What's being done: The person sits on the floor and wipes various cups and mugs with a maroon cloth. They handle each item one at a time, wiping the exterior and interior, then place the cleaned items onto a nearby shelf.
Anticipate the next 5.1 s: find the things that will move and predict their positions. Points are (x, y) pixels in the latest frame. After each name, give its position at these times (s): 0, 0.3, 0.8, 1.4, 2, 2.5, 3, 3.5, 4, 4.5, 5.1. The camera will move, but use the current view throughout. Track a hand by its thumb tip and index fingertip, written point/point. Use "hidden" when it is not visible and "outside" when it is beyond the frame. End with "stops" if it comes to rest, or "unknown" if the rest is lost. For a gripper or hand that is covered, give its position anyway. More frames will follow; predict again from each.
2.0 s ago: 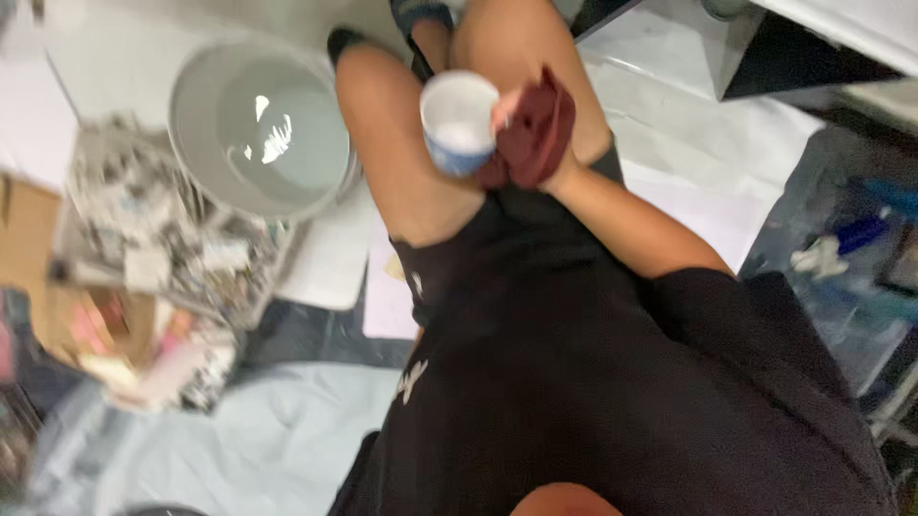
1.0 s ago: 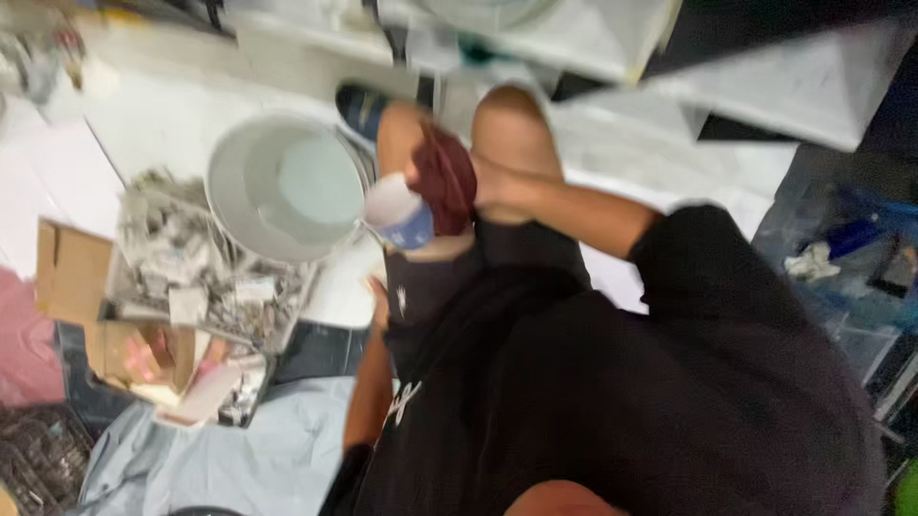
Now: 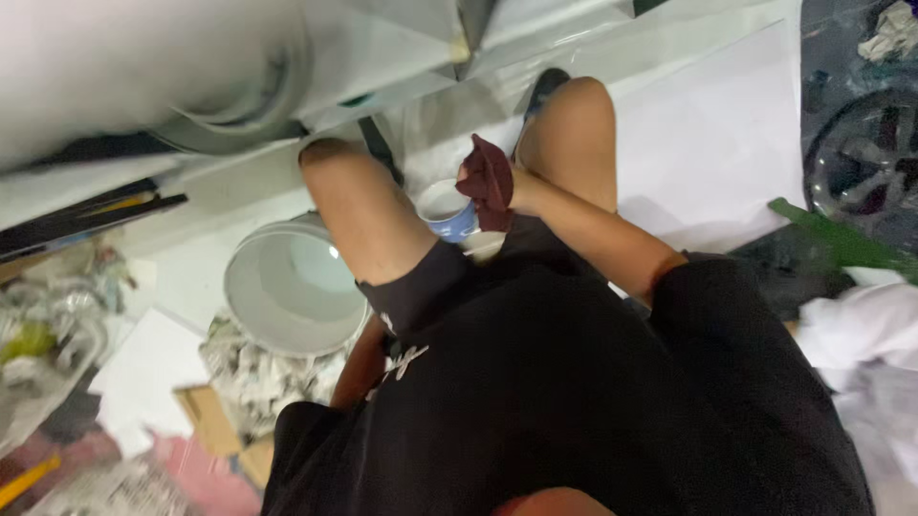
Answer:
maroon cloth: (488, 182) (496, 120) (585, 143) (557, 163) (526, 121) (508, 163) (513, 153) (494, 143) (511, 164) (532, 170) (526, 160)
blue mug with white interior: (449, 211) (438, 139) (516, 155) (478, 150) (445, 139) (469, 172) (474, 160) (457, 147) (471, 165) (488, 165) (484, 171)
left hand: (409, 238)/(409, 239) (401, 235)/(400, 235) (412, 236)/(387, 217) (457, 175)/(470, 147) (431, 160)/(428, 129) (484, 182)/(458, 152) (440, 144)/(473, 153) (428, 135)/(466, 157) (462, 170)/(452, 137) (476, 170)/(482, 140) (452, 157)/(484, 143)
right hand: (430, 186)/(431, 187) (493, 162)/(494, 161) (542, 130)/(545, 129) (535, 178)/(530, 151) (505, 158)/(488, 130) (482, 200)/(466, 142) (483, 161)/(480, 155) (474, 162)/(468, 117) (485, 181)/(477, 136) (498, 195)/(491, 144) (500, 193)/(488, 174)

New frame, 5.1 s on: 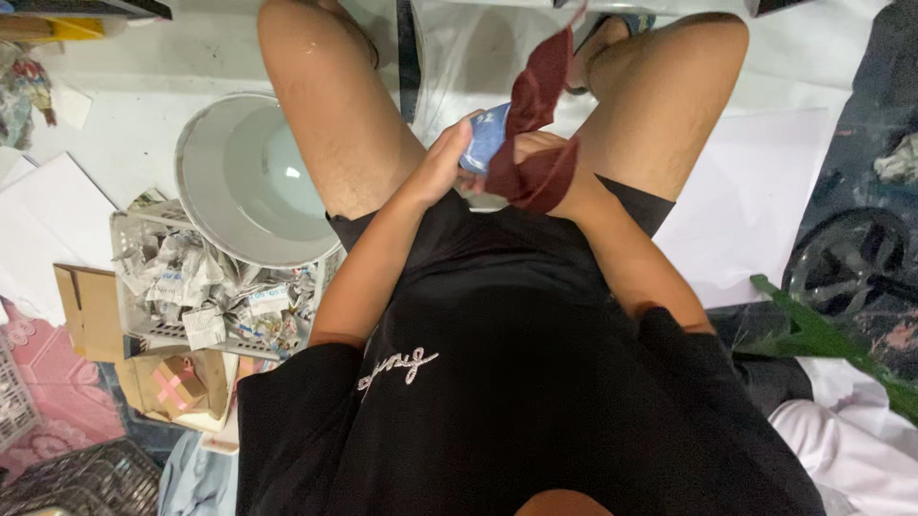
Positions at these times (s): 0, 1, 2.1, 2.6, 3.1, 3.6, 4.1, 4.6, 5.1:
maroon cloth: (535, 143) (595, 140) (580, 157) (600, 146) (638, 122) (635, 118) (562, 103) (420, 170) (375, 177)
blue mug with white interior: (488, 139) (436, 86) hidden hidden hidden hidden hidden outside outside
small pale white bowl: hidden hidden hidden hidden hidden hidden (350, 102) (260, 189) (184, 262)
left hand: (459, 110)/(499, 109) (438, 122)/(448, 46) unknown
right hand: (496, 168)/(491, 143) (536, 136)/(542, 106) (598, 131)/(559, 129) (585, 144)/(554, 113) (605, 94)/(621, 57) (594, 100)/(611, 64) (515, 106)/(524, 70) (398, 189)/(383, 152) (364, 211)/(332, 182)

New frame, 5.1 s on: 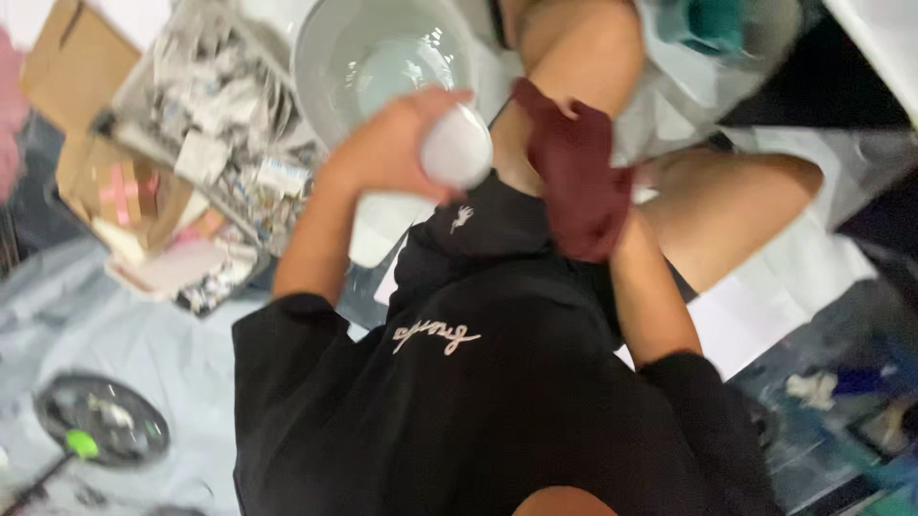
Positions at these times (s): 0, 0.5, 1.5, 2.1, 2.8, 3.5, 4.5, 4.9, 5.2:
maroon cloth: (578, 172) (651, 195) (682, 162) (681, 169) (684, 169) (651, 156) (669, 174) (658, 174) (662, 172)
small pale white bowl: (456, 148) (701, 215) (660, 135) (670, 140) (677, 163) (665, 140) (672, 177) (670, 180) (687, 167)
left hand: (450, 182)/(461, 85) (640, 238)/(718, 168) (633, 129)/(631, 106) (629, 110)/(615, 124) (646, 152)/(643, 151) (635, 132)/(624, 142) (653, 157)/(637, 156) (657, 169)/(634, 169) (649, 165)/(629, 166)
right hand: (530, 190)/(534, 147) (618, 208)/(630, 185) (649, 161)/(671, 144) (649, 165)/(677, 151) (675, 159)/(694, 144) (627, 156)/(659, 132) (651, 175)/(664, 155) (671, 165)/(670, 164) (664, 159)/(679, 151)

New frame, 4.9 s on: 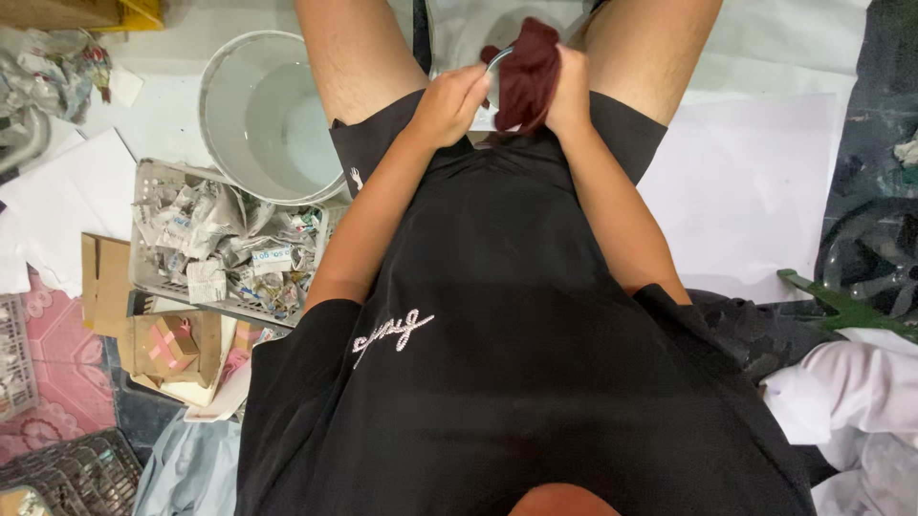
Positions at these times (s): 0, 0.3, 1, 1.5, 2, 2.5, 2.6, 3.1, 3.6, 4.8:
maroon cloth: (526, 77) (535, 71) (536, 76) (519, 63) (587, 85) (569, 123) (570, 129) (675, 46) (691, 73) (425, 159)
small pale white bowl: (499, 77) (512, 54) (506, 63) (501, 28) (549, 25) outside outside outside outside hidden
small white bowl with blue pattern: outside outside outside outside outside outside outside hidden hidden (191, 180)
left hand: (489, 77)/(480, 91) (486, 79)/(479, 92) (479, 74)/(467, 93) (480, 72)/(483, 100) (509, 45)/(503, 70) outside outside outside outside (288, 176)/(270, 186)
right hand: (529, 60)/(531, 60) (525, 60)/(536, 41) (524, 67)/(531, 57) (491, 80)/(505, 39) (563, 56)/(571, 31) (509, 140)/(519, 107) (518, 132)/(523, 98) (618, 77)/(626, 56) (662, 81)/(675, 58) (410, 181)/(407, 156)

